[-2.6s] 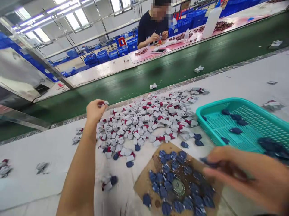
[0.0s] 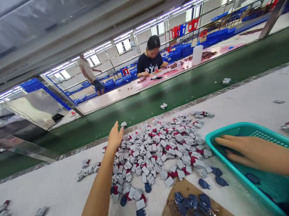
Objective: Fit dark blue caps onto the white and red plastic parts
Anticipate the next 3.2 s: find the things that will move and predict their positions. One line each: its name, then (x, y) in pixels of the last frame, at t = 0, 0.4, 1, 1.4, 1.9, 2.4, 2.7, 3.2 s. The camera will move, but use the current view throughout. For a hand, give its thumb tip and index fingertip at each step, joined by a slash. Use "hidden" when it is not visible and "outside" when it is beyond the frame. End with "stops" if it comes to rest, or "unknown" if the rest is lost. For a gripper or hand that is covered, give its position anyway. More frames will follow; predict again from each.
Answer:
white and red plastic part: (124, 125) (120, 130) outside outside outside outside outside outside
left hand: (123, 130)/(119, 125) (123, 128)/(121, 128) outside outside outside outside outside outside
right hand: (223, 148)/(214, 147) (241, 149)/(223, 144) outside outside outside outside outside outside

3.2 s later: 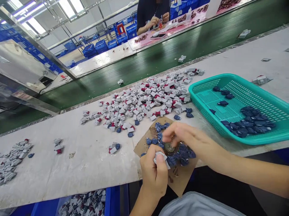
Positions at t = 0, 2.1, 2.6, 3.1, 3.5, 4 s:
white and red plastic part: (120, 82) hidden (102, 120) (139, 150) (136, 162) (132, 164)
dark blue cap: hidden hidden hidden (206, 112) (168, 145) hidden
left hand: (159, 150)/(165, 162) (101, 88)/(99, 87) (104, 115)/(104, 120) (141, 154)/(132, 148) (143, 165)/(137, 156) (141, 165)/(137, 155)

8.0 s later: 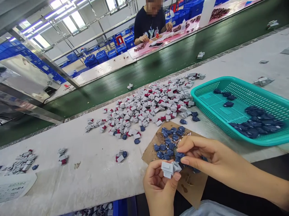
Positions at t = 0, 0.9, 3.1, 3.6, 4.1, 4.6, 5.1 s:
white and red plastic part: (169, 169) (175, 175) hidden hidden hidden hidden hidden
white and red plastic part: (130, 86) (130, 86) (114, 95) (122, 107) (136, 128) (169, 180) (147, 188)
left hand: (180, 170)/(168, 164) (163, 163)/(172, 169) unknown
right hand: (179, 157)/(180, 157) (184, 158)/(175, 157) (119, 100)/(114, 97) (222, 119)/(210, 112) (227, 107)/(227, 107) (198, 146)/(193, 141) (179, 153)/(184, 156)

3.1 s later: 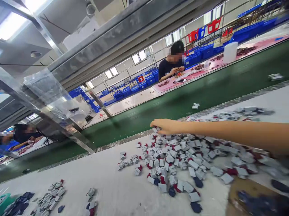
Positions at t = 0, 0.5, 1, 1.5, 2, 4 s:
white and red plastic part: (156, 129) (174, 147) (221, 196) hidden hidden hidden
right hand: (157, 134)/(152, 130) outside outside outside outside unknown

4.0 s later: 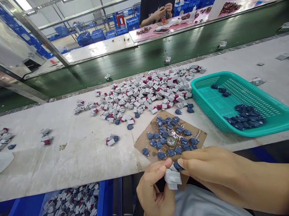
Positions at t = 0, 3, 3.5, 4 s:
white and red plastic part: (107, 77) (76, 91) (83, 127) (144, 156)
left hand: (169, 176)/(165, 171) (75, 84)/(73, 84) (80, 122)/(78, 120) (146, 156)/(140, 148)

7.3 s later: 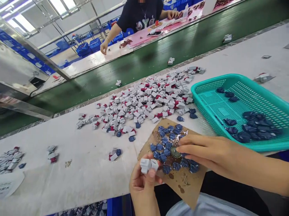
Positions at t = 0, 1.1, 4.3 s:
white and red plastic part: (148, 165) (151, 173) hidden
white and red plastic part: (118, 83) (118, 83) (129, 172)
left hand: (155, 165)/(146, 157) (162, 173)/(151, 163) (135, 175)/(131, 162)
right hand: (192, 151)/(180, 153) (173, 155)/(180, 156) (223, 111)/(217, 112)

